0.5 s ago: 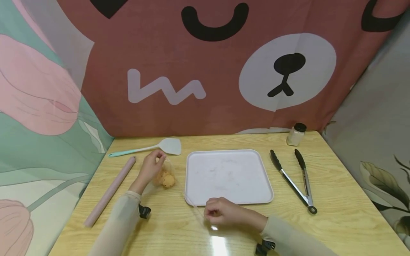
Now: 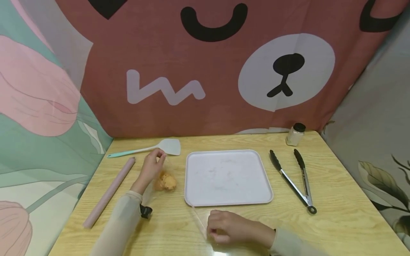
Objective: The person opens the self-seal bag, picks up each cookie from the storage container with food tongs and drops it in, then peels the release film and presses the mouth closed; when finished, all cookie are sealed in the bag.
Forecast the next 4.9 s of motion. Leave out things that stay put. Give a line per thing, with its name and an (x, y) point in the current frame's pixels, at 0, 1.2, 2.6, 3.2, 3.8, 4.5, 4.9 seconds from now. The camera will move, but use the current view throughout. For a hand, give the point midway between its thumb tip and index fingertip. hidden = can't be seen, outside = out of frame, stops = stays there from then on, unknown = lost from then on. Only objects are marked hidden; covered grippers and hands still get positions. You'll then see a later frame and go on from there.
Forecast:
clear self-seal bag with cookies: (164, 178) (166, 176) (165, 170) (174, 170) (176, 171) (180, 168) (193, 156)
thin transparent release film strip: (199, 223) hidden hidden (276, 183) stops
left hand: (166, 155) (164, 156) (161, 151) (166, 148) (168, 147) (162, 147) (157, 146)
right hand: (213, 237) (295, 176) (259, 164) (200, 175) (192, 171) (197, 161) (201, 144)

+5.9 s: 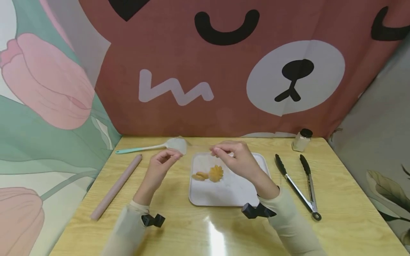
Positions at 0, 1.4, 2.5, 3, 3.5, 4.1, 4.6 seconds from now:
clear self-seal bag with cookies: (204, 164) (209, 163) (215, 166) (215, 164) (216, 161) (209, 164) (203, 168)
left hand: (180, 157) (185, 149) (191, 156) (191, 151) (191, 148) (196, 147) (195, 150)
right hand: (216, 147) (238, 143) (248, 150) (243, 148) (245, 145) (237, 152) (223, 160)

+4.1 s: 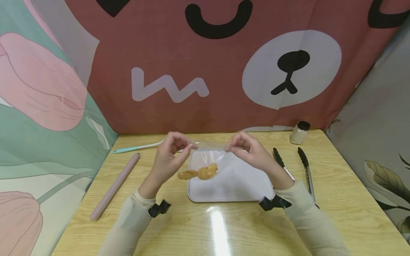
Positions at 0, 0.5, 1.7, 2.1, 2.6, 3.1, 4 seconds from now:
clear self-seal bag with cookies: (205, 161) (199, 165) (203, 170) (195, 171) (177, 181) (156, 212) (165, 173)
left hand: (191, 145) (190, 148) (191, 161) (177, 163) (154, 177) (133, 195) (154, 155)
right hand: (233, 149) (219, 156) (227, 160) (217, 156) (201, 170) (180, 194) (185, 155)

